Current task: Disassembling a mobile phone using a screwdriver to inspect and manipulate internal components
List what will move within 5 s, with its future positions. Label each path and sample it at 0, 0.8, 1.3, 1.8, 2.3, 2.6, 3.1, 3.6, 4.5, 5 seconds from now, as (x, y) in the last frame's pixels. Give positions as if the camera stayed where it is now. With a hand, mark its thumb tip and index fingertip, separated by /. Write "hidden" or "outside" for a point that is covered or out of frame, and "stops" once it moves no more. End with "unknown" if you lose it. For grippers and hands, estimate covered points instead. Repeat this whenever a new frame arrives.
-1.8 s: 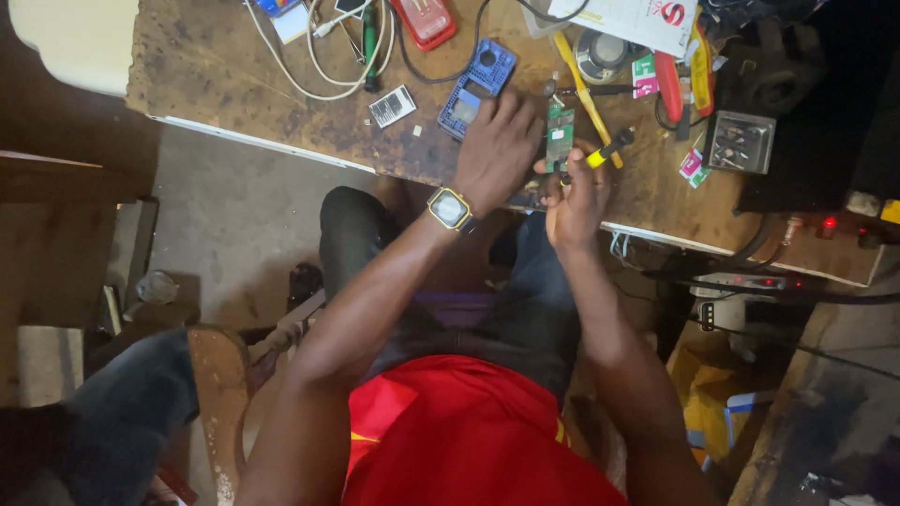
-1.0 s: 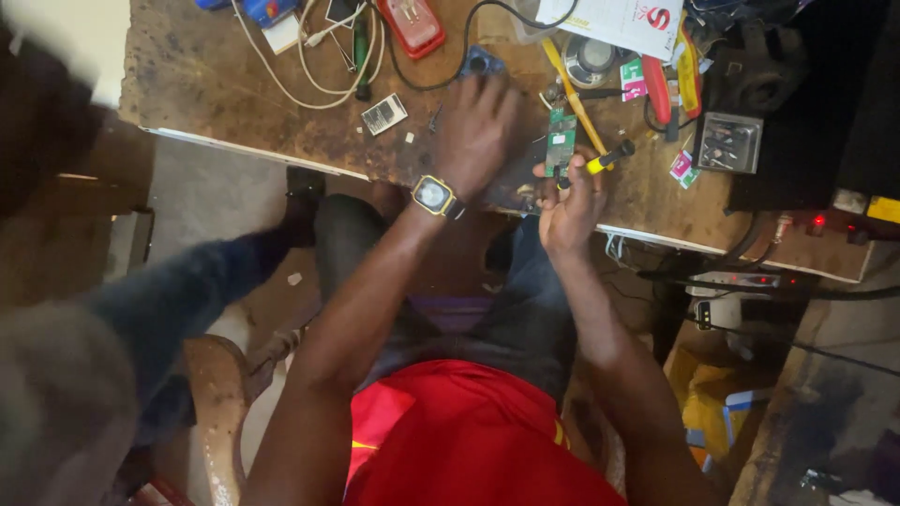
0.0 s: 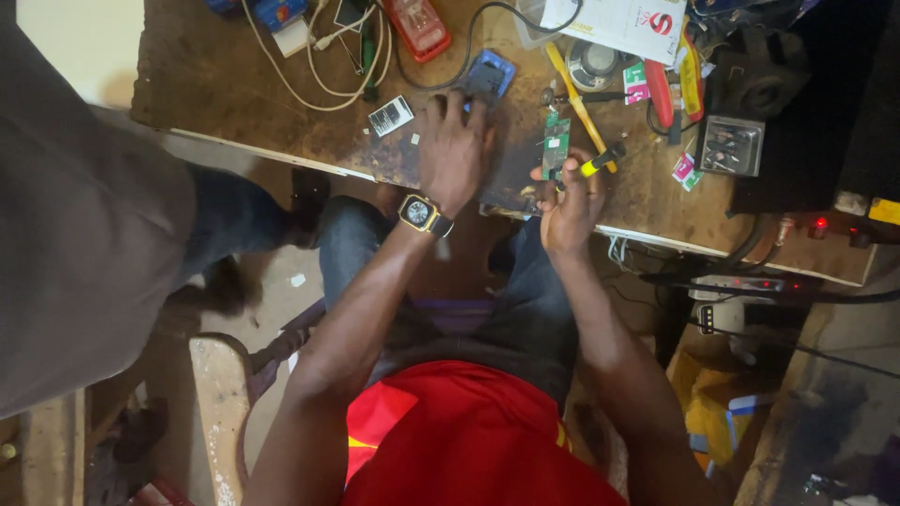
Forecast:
green phone circuit board: (555, 145) (492, 179) (482, 180) (479, 181) (483, 186) (481, 184) (476, 178) (473, 180) (488, 177) (487, 185)
yellow and black screwdriver: (595, 164) (532, 178) (520, 174) (538, 163) (534, 170) (532, 171) (547, 175) (511, 228) (526, 180) (527, 181)
left hand: (494, 128)/(478, 96) (476, 147)/(496, 137) (470, 144)/(499, 135) (459, 143)/(505, 140) (457, 146)/(506, 150) (459, 145)/(508, 149) (458, 149)/(501, 137) (459, 154)/(495, 143) (480, 152)/(491, 131) (482, 148)/(494, 139)
right hand: (571, 159)/(562, 156) (512, 189)/(502, 174) (502, 184)/(496, 172) (520, 181)/(517, 169) (519, 179)/(514, 171) (517, 181)/(514, 173) (533, 184)/(519, 181) (486, 211)/(494, 196) (491, 156)/(503, 150) (496, 161)/(504, 150)

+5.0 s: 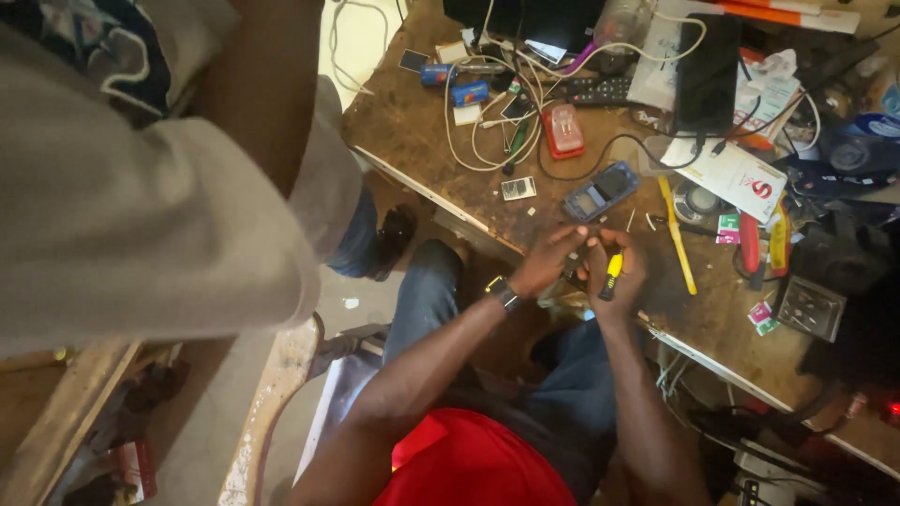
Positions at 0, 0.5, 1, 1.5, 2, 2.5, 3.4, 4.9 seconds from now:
green phone circuit board: (577, 260) (573, 260) (574, 259) (574, 257) (574, 259) (578, 257) (565, 251) (560, 250)
yellow and black screwdriver: (615, 267) (613, 273) (612, 272) (616, 270) (613, 270) (615, 267) (629, 278) (634, 289)
left hand: (583, 230)/(594, 227) (585, 233)/(597, 230) (582, 235)/(597, 228) (583, 236)/(597, 235) (584, 234)/(598, 236) (583, 231)/(594, 232) (571, 219)/(583, 227) (561, 222)/(579, 224)
right hand: (593, 242)/(602, 236) (591, 246)/(600, 240) (587, 247)/(599, 240) (595, 243)/(608, 235) (596, 244)/(607, 230) (598, 241)/(609, 228) (615, 254)/(614, 244) (626, 261)/(608, 266)

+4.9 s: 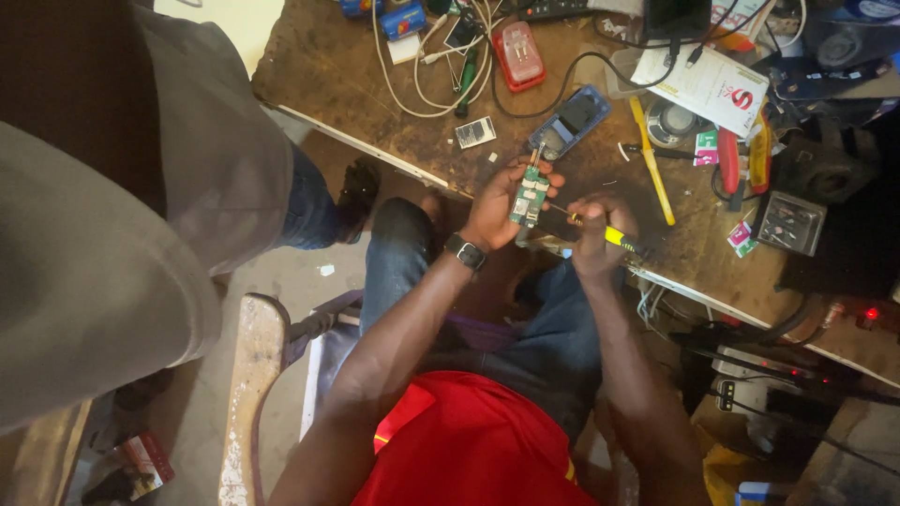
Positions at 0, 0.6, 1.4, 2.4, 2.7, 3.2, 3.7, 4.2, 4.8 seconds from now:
green phone circuit board: (529, 197) (529, 197) (529, 192) (529, 190) (530, 191) (532, 193) (533, 200) (539, 200) (551, 204)
yellow and black screwdriver: (610, 233) (586, 218) (565, 224) (562, 227) (563, 224) (575, 218) (566, 208) (565, 208) (585, 204)
left hand: (527, 165)/(547, 164) (527, 167)/(546, 162) (527, 158)/(547, 164) (526, 159)/(546, 163) (528, 158)/(548, 162) (534, 159)/(549, 163) (539, 165)/(540, 167) (550, 173)/(549, 164) (547, 170)/(546, 161)
right hand: (599, 205)/(581, 211) (564, 196)/(556, 201) (535, 215)/(540, 200) (534, 212)/(527, 203) (537, 208)/(534, 199) (549, 198)/(548, 194) (542, 193)/(551, 184) (543, 193)/(554, 183) (560, 189)/(566, 181)

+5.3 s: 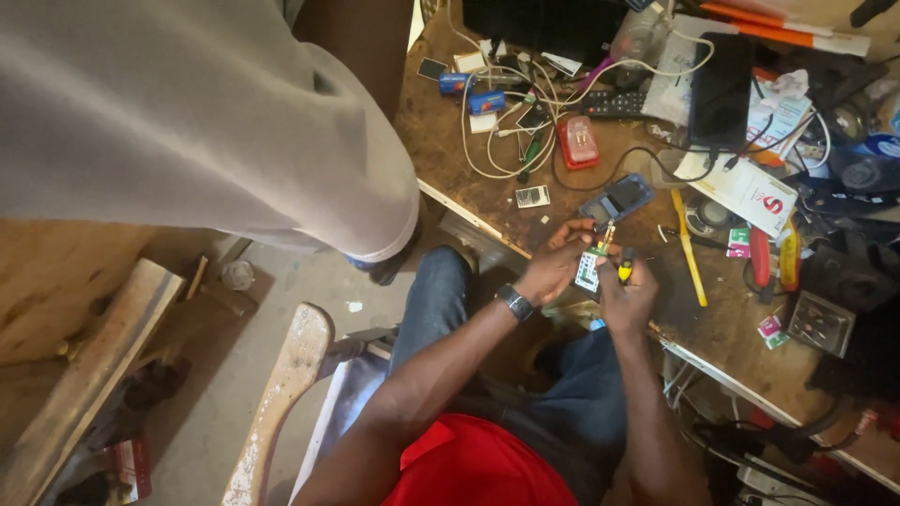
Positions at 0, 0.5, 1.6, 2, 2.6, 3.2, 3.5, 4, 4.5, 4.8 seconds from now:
green phone circuit board: (591, 268) (595, 267) (600, 264) (605, 266) (595, 271) (567, 278) (532, 280) (539, 267) (583, 222) (597, 219)
yellow and black screwdriver: (624, 270) (630, 267) (647, 267) (652, 267) (661, 242) (657, 212) stops
left hand: (590, 236)/(591, 221) (590, 237)/(593, 223) (588, 238)/(592, 233) (595, 248)/(599, 235) (595, 253)/(593, 232) (561, 264)/(555, 243) (530, 264)/(523, 245) (538, 255)/(531, 226) (586, 205)/(588, 184) (599, 200)/(602, 188)
right hand: (604, 260)/(609, 255) (608, 257)/(613, 254) (615, 254)/(617, 244) (617, 254)/(619, 245) (643, 257)/(658, 235) (645, 249)/(645, 239) (592, 256)/(592, 247) (594, 233)/(600, 221) (623, 246)/(621, 237) (627, 255)/(626, 256)

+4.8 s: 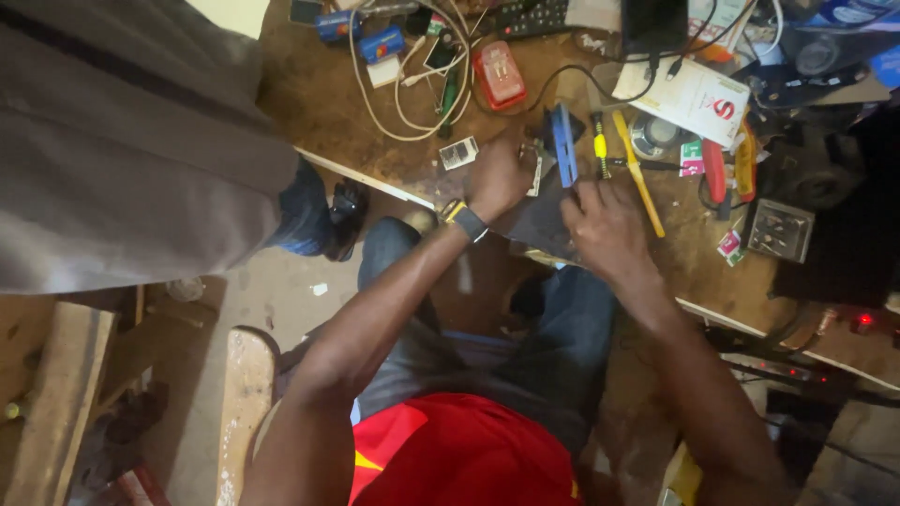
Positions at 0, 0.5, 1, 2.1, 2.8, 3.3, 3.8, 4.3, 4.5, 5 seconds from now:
blue phone housing: (562, 145) (592, 174) (532, 216) (533, 227) (539, 229) (541, 230) (535, 229) (534, 218) (534, 220) (527, 217)
yellow toothbrush: (637, 173) (637, 173) (634, 160) (582, 217) (583, 249) (577, 252) (615, 234) (565, 276) (559, 277) (549, 277)
left hand: (533, 146)/(535, 130) (533, 165)/(537, 147) (513, 189)/(549, 205) (515, 195)/(546, 224) (524, 201)/(542, 229) (530, 202)/(548, 227) (525, 201)/(546, 225) (513, 195)/(554, 232) (509, 197)/(552, 232) (510, 194)/(545, 220)
right hand: (572, 204)/(572, 204) (601, 222)/(595, 216) (639, 190)/(642, 177) (590, 231)/(591, 230) (610, 249)/(615, 244) (601, 253)/(608, 249) (624, 243)/(632, 240) (578, 290)/(582, 284) (566, 286)/(571, 284) (562, 289)/(565, 283)

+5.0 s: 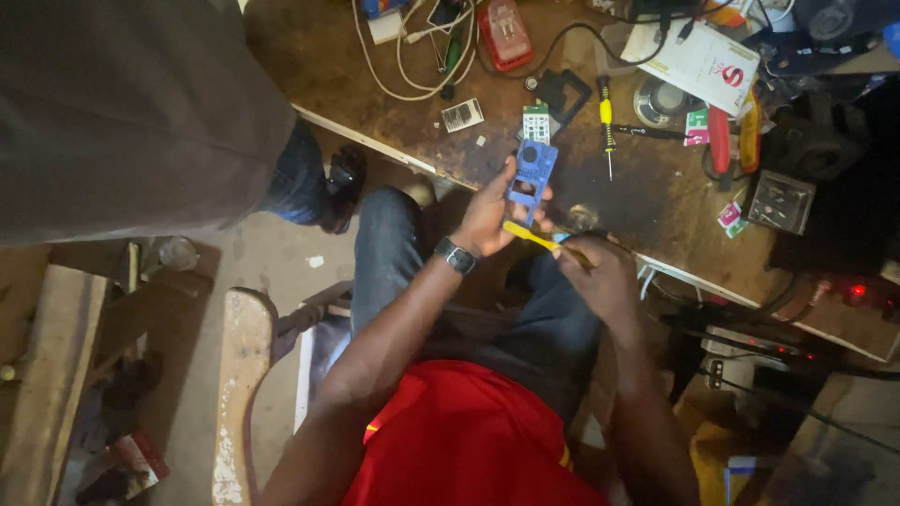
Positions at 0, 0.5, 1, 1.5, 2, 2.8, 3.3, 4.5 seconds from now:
blue phone housing: (530, 183) (533, 194) (532, 198) (537, 194) stops
yellow toothbrush: (550, 245) (560, 221) (584, 195) (597, 185) (592, 187) (576, 190) (581, 194) (568, 230)
right hand: (563, 256)/(566, 250) (570, 227)/(579, 229) (592, 217)/(595, 217) (603, 208)/(605, 203) (602, 209)/(605, 204) (587, 212)/(586, 206) (591, 210)/(598, 214) (567, 255)/(570, 250)

